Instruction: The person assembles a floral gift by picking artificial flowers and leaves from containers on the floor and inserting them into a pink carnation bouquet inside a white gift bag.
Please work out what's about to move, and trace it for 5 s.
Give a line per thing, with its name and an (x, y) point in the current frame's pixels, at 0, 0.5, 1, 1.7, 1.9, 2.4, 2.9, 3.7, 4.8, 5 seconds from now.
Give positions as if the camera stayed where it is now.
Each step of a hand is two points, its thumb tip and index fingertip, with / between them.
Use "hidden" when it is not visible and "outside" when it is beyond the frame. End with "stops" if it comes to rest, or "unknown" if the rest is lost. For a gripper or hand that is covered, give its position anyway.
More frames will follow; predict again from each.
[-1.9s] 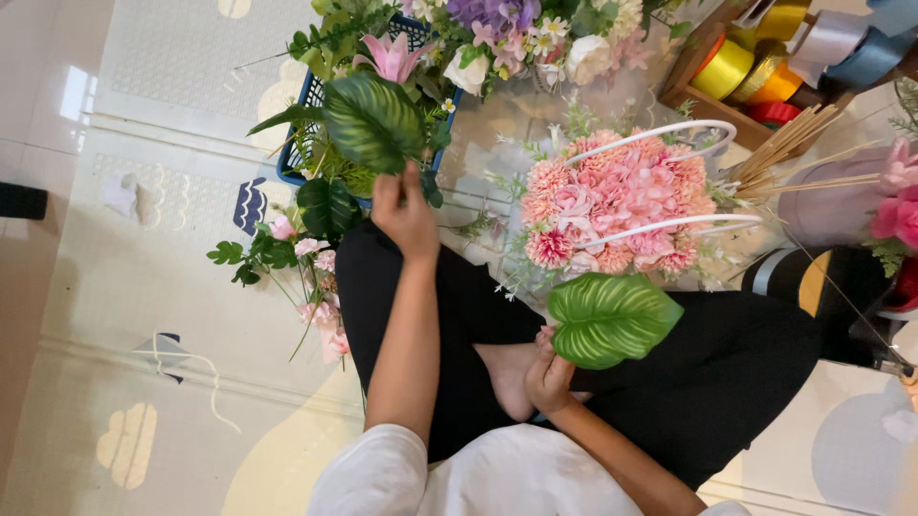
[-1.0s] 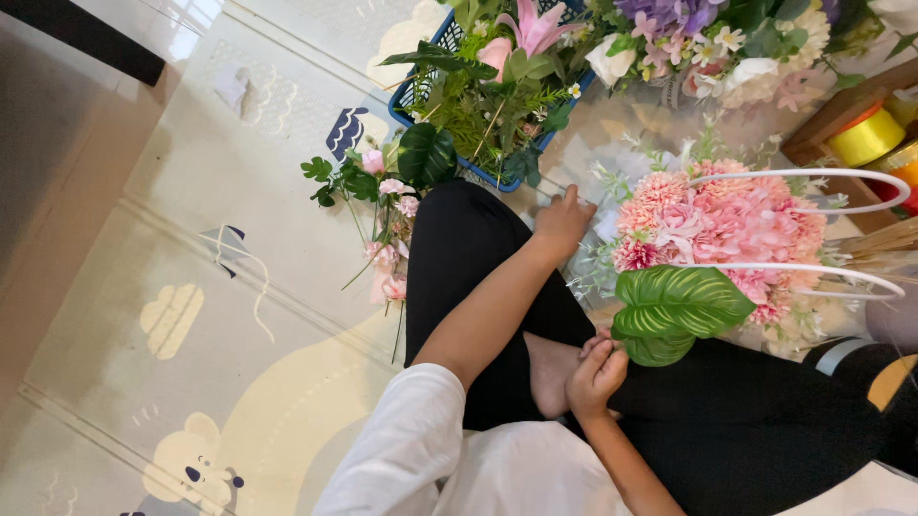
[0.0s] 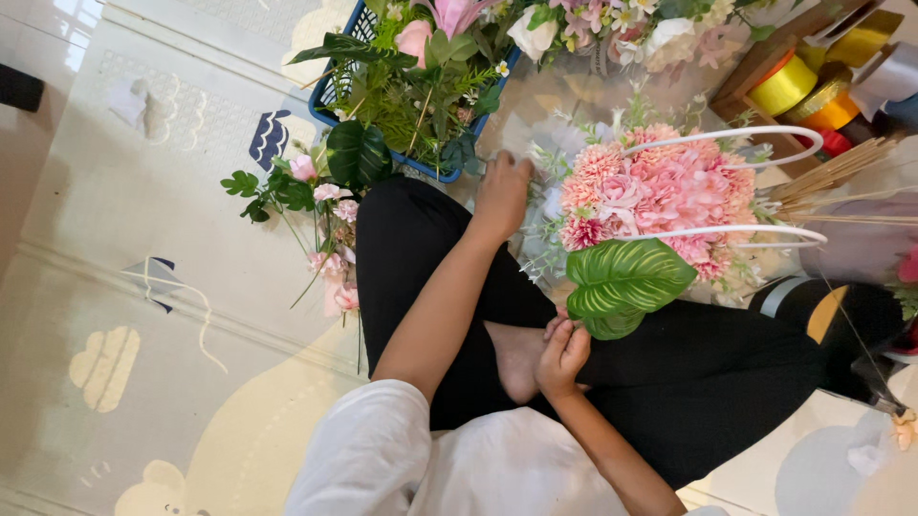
light green striped leaf: (628, 275) (618, 277) (601, 266) (578, 329) (536, 307) (515, 235) (476, 250) (481, 163) (497, 139) (502, 124)
darker green broad leaf: (610, 318) (607, 318) (613, 313) (623, 294) (626, 303) (582, 276) (586, 308) (867, 263) (759, 242) (772, 244)
pink carnation bouquet in gift bag: (657, 198) (656, 202) (657, 197) (642, 198) (641, 198) (633, 200) stops
left hand: (517, 190)/(526, 178) (546, 230)/(554, 217) (535, 237)/(548, 218) (532, 222)/(530, 216) (506, 184)/(509, 181) (546, 298)/(555, 278) (525, 278)/(532, 274) (527, 176)/(537, 182) (531, 169)/(529, 158) (530, 169)/(527, 163)
right hand: (571, 325)/(558, 313) (571, 326)/(555, 331) (582, 327)/(565, 328) (577, 326)/(572, 322) (589, 318)/(578, 322) (564, 312)/(549, 328) (620, 333)/(615, 324) (795, 252)/(804, 251) (736, 222)/(745, 215) (743, 222)/(752, 216)

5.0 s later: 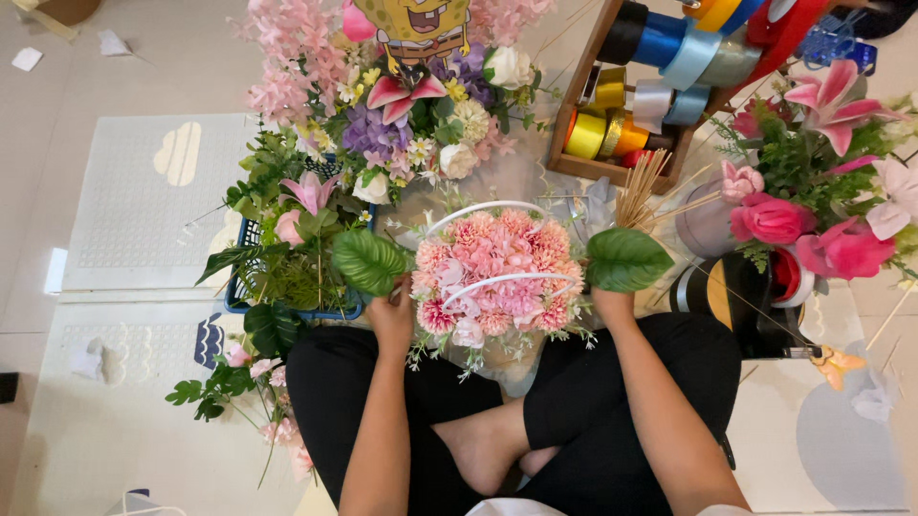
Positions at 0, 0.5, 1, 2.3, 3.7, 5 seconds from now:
light green striped leaf: (370, 262) (346, 280) (376, 273) (351, 394) hidden (126, 383)
darker green broad leaf: (627, 259) (651, 266) (619, 268) (664, 401) hidden (198, 287)
small green leafy sprig: (195, 397) (195, 397) (195, 397) (195, 397) (195, 397) (419, 364)
left hand: (408, 285)/(405, 280) (399, 283)/(397, 279) (412, 286)/(406, 278) (376, 365)/(370, 364) (201, 333)/(175, 320) (386, 404)/(397, 395)
right hand: (595, 253)/(601, 245) (612, 257)/(617, 251) (603, 257)/(607, 252) (605, 374)/(606, 356) (422, 425)/(416, 410) (441, 420)/(440, 416)

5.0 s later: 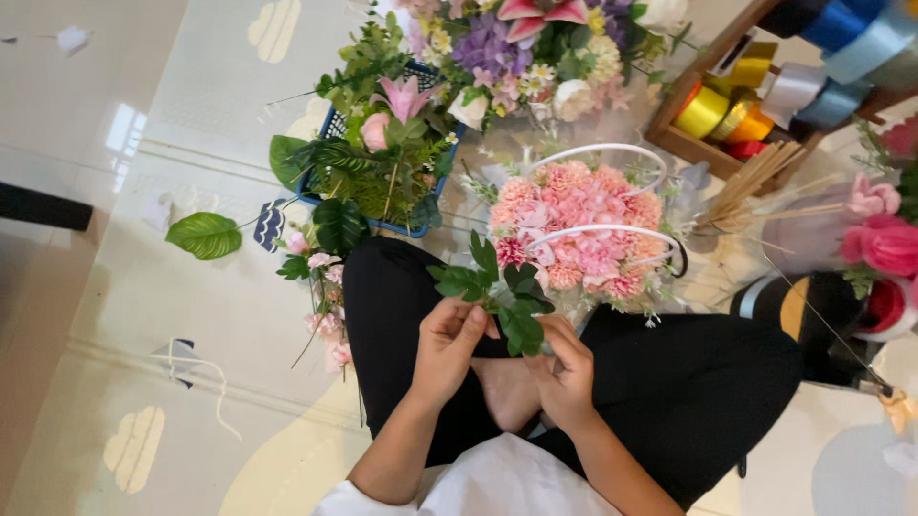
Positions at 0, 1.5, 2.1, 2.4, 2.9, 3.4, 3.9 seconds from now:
small green leafy sprig: (492, 291) (499, 338) (485, 301) (493, 284) (503, 276) (501, 271) (491, 306)
left hand: (481, 313)/(489, 308) (513, 357)/(510, 346) (494, 294)/(486, 278) (491, 277)/(483, 266) (498, 270)/(488, 264) (491, 266)/(481, 258) (486, 298)/(477, 287)
right hand: (525, 343)/(520, 340) (516, 342)/(519, 337) (488, 294)/(485, 291) (493, 296)/(492, 291) (508, 292)/(506, 296) (507, 290)/(506, 292) (495, 294)/(497, 285)

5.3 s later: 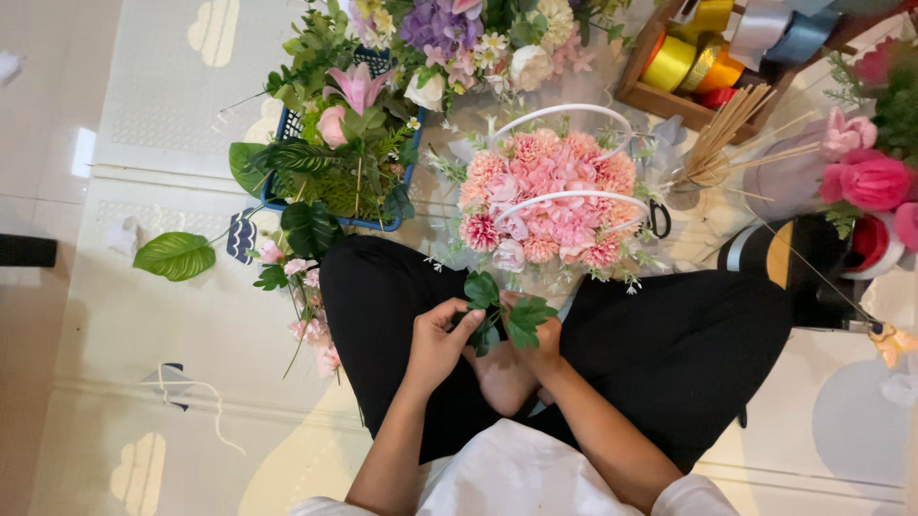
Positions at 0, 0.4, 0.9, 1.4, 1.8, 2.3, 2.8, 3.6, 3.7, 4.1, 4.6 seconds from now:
small green leafy sprig: (502, 314) (515, 316) (726, 321) (804, 317) (799, 312) (775, 294) (732, 292) (659, 267) (645, 261) (635, 263) (605, 280)
pink carnation bouquet in gift bag: (548, 201) (548, 201) (548, 201) (555, 199) (556, 196) (549, 198) (545, 190) (533, 189) (532, 191) (537, 195) (546, 197)
left hand: (482, 315)/(482, 318) (487, 314)/(493, 321) (533, 296)/(530, 276) (659, 261)/(674, 242) (666, 253)/(657, 238) (646, 253)/(642, 242) (620, 242)/(632, 232) (589, 247)/(607, 235) (587, 248)/(605, 236) (599, 254)/(613, 242) (630, 273)/(635, 258)
right hand: (502, 306)/(499, 301) (517, 305)/(514, 300) (665, 298)/(670, 290) (740, 288)/(754, 284) (744, 284)/(747, 278) (722, 274)/(728, 267) (680, 270)/(684, 265) (631, 254)/(641, 243) (624, 253)/(630, 247) (610, 250)/(617, 249) (583, 271)/(583, 271)

